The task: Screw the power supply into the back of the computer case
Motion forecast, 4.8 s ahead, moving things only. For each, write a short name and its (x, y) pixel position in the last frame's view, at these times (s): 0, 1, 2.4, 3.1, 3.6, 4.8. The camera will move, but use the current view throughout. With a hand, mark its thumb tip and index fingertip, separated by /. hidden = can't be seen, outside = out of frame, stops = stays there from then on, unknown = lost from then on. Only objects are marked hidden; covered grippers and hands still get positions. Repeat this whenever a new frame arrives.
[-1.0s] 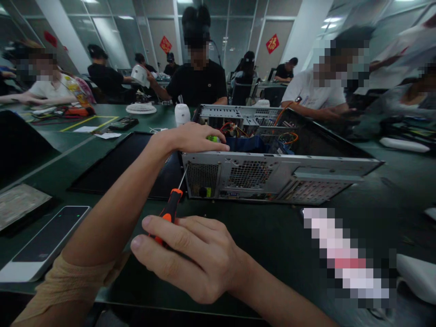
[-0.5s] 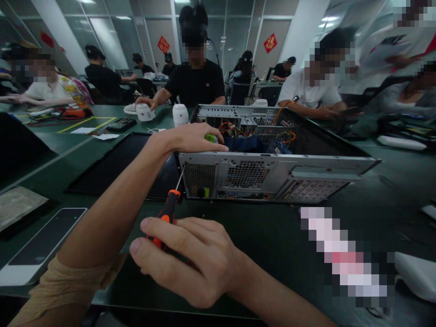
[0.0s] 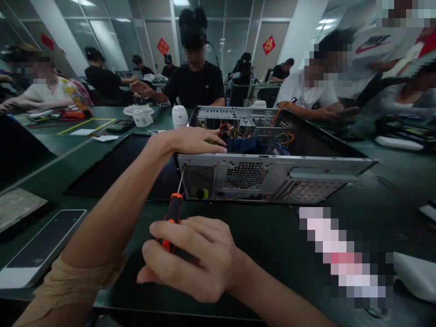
right hand: (137, 274)/(147, 250) (146, 259)/(152, 255) (153, 270)/(142, 260) (166, 273)/(150, 266) (168, 269)/(150, 265) (174, 274)/(159, 260)

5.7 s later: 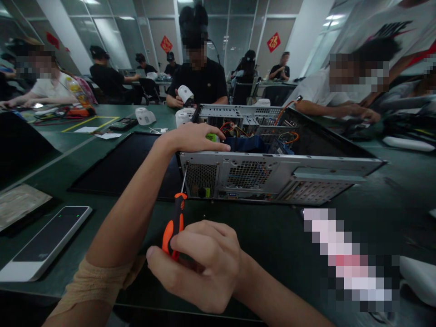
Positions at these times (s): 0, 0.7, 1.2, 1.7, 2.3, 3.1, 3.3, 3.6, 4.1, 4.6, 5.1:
orange and black screwdriver: (178, 213) (178, 213) (180, 211) (171, 212) (172, 214) (172, 213) (174, 213) (172, 213) (168, 213) (176, 215) (171, 215)
right hand: (164, 257)/(151, 254) (160, 281)/(153, 259) (170, 257)/(153, 252) (156, 267)/(137, 263) (165, 270)/(153, 260) (160, 267)/(144, 263) (158, 265)/(145, 261) (158, 269)/(151, 253) (155, 262)/(138, 259) (151, 263)/(152, 254) (155, 263)/(148, 257)

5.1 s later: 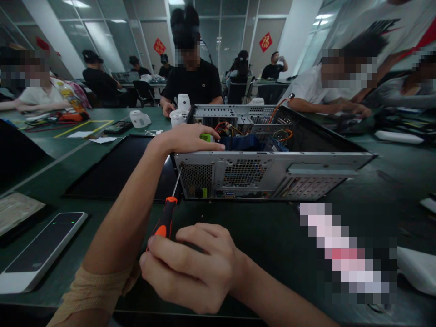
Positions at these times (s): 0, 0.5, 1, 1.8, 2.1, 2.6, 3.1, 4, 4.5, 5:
right hand: (151, 266)/(143, 261) (148, 265)/(128, 267) (158, 263)/(148, 258) (147, 268)/(125, 271) (148, 266)/(135, 268) (152, 263)/(151, 264) (161, 274)/(144, 267) (155, 264)/(143, 266) (156, 265)/(137, 263) (153, 263)/(142, 254)

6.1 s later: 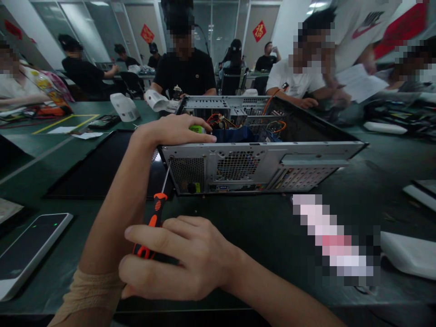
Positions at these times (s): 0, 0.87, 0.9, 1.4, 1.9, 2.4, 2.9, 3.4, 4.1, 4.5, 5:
right hand: (131, 274)/(127, 265) (155, 272)/(141, 263) (153, 268)/(141, 265) (138, 275)/(119, 267) (129, 283)/(123, 263) (141, 265)/(130, 262) (136, 274)/(113, 268) (143, 265)/(130, 260) (135, 278)/(123, 263) (137, 278)/(127, 261) (142, 270)/(128, 263)

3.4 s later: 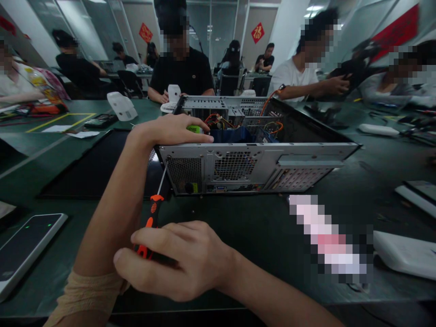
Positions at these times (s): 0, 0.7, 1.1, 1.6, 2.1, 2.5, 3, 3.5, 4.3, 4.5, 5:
right hand: (140, 265)/(126, 261) (132, 279)/(119, 264) (134, 278)/(124, 261) (139, 270)/(124, 263) (128, 277)/(116, 266) (142, 267)/(127, 262) (125, 273)/(111, 264) (139, 264)/(129, 261) (139, 272)/(128, 260) (133, 267)/(123, 259) (135, 275)/(122, 261)

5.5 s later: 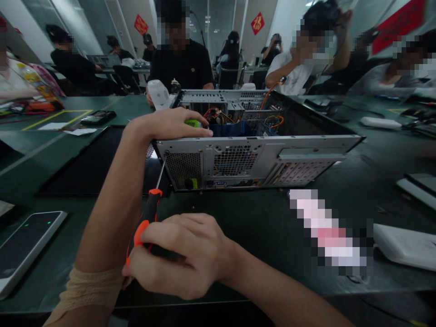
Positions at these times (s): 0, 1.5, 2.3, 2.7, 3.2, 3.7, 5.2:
right hand: (144, 261)/(132, 259) (131, 261)/(107, 263) (137, 253)/(125, 243) (129, 270)/(128, 240) (137, 257)/(123, 252) (125, 265)/(120, 252) (135, 258)/(105, 258)

